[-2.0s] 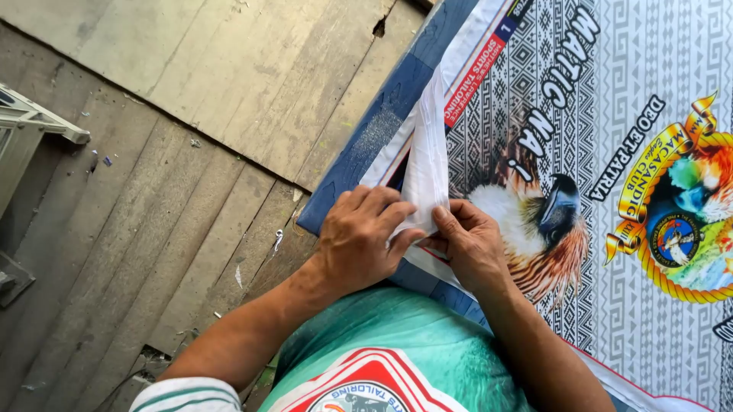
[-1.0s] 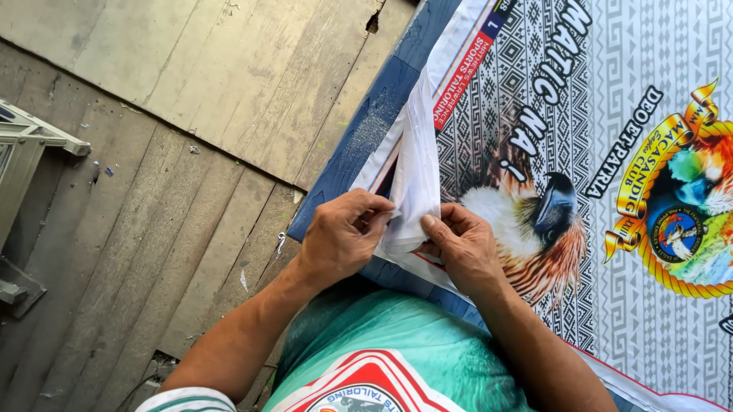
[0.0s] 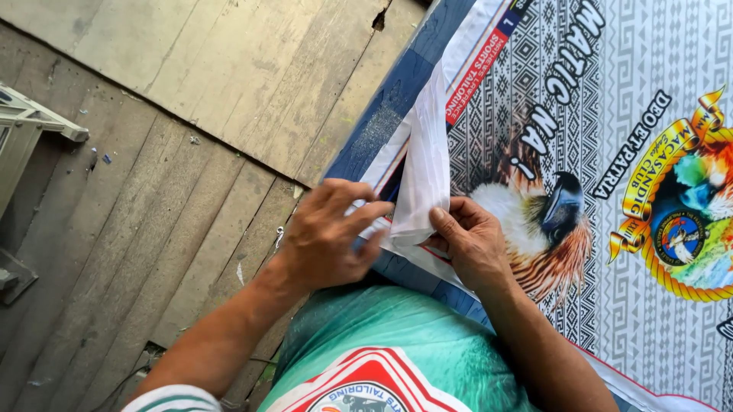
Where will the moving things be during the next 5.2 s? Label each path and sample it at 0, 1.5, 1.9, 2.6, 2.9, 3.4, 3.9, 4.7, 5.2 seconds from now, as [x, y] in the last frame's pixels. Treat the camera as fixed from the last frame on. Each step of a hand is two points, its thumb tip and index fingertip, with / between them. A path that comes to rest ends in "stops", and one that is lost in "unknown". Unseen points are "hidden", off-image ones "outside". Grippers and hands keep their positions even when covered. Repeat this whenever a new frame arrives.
left hand: [381, 225]/[393, 211] [400, 224]/[414, 221] [349, 211]/[366, 205] [353, 207]/[369, 200] [425, 234]/[429, 212] [413, 218]/[416, 223] [422, 235]/[425, 207] [364, 235]/[391, 217] [360, 223]/[365, 230]
right hand: [435, 210]/[432, 209] [422, 228]/[433, 214] [424, 224]/[433, 213] [427, 221]/[434, 212] [434, 213]/[433, 214] [440, 211]/[434, 213] [423, 230]/[435, 215] stops

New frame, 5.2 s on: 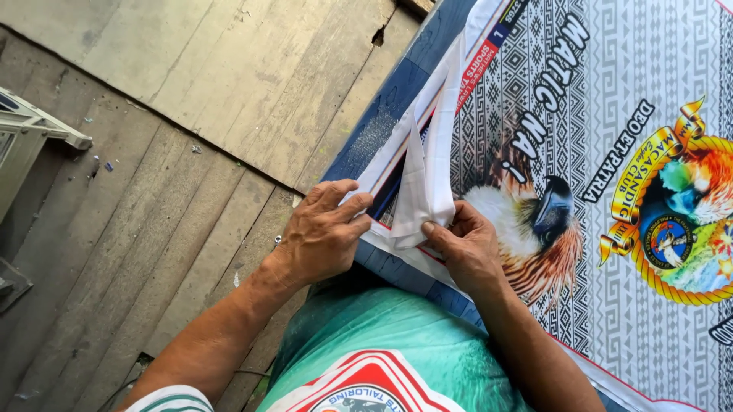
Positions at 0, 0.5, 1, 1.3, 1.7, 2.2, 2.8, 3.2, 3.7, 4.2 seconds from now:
stack of eagle-print fabric sheets with white borders: [617, 173] [622, 173] [620, 176] [618, 179] [625, 177] [624, 177] [623, 175] [619, 178] [628, 177] [635, 181]
left hand: [356, 219]/[362, 226] [391, 215]/[403, 216] [374, 221]/[385, 209] [423, 226]/[425, 219] [411, 218]/[416, 223] [408, 223]/[416, 224] [343, 209]/[354, 201] [389, 217]/[392, 202] [357, 207]/[378, 198] [358, 196]/[375, 180]
right hand: [421, 224]/[430, 216] [425, 220]/[431, 218] [429, 218]/[429, 218] [420, 219]/[422, 221] [432, 212]/[428, 217] [421, 225]/[427, 221] [429, 219]/[433, 218] [429, 218]/[432, 218] [427, 218]/[425, 218] [400, 242]/[393, 214]

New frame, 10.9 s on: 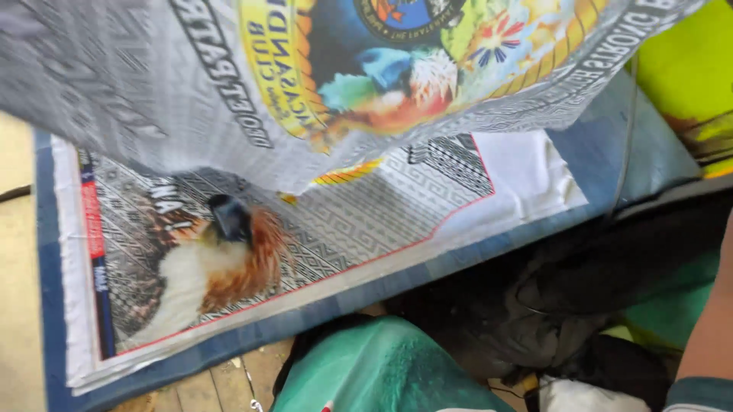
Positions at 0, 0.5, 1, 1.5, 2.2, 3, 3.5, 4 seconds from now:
cut eagle-print shirt panel: [332, 57] [295, 66] [253, 77] [282, 116] [267, 131] [276, 149] [277, 160] [277, 159]

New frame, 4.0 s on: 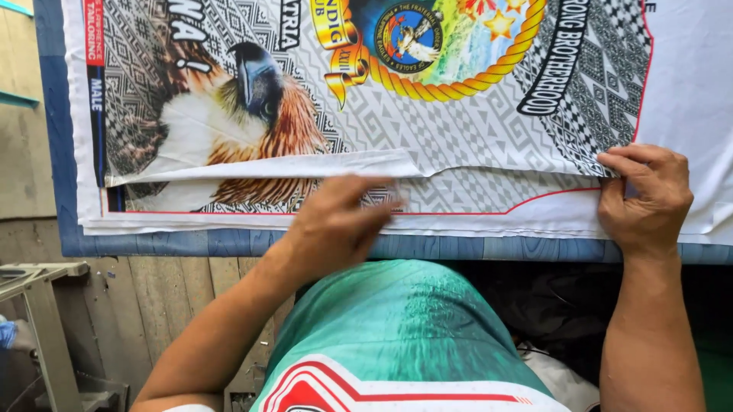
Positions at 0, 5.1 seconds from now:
cut eagle-print shirt panel: [349, 46] [370, 19]
left hand: [395, 224]/[403, 203] outside

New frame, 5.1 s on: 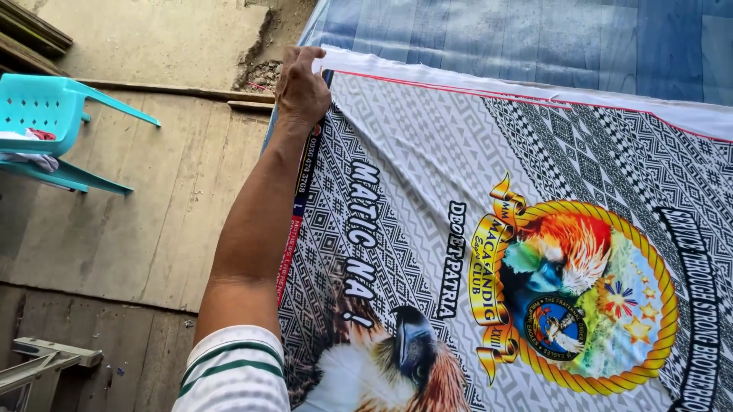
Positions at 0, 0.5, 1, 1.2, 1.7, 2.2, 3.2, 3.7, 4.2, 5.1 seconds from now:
left hand: [317, 73]/[322, 56] [394, 167]/[382, 130] [364, 195]/[366, 178] [352, 189]/[355, 168] [354, 178]/[355, 152] [356, 178]/[356, 154] [354, 182]/[354, 159] [357, 137]/[352, 117] [360, 133]/[352, 110] [360, 131]/[351, 108]

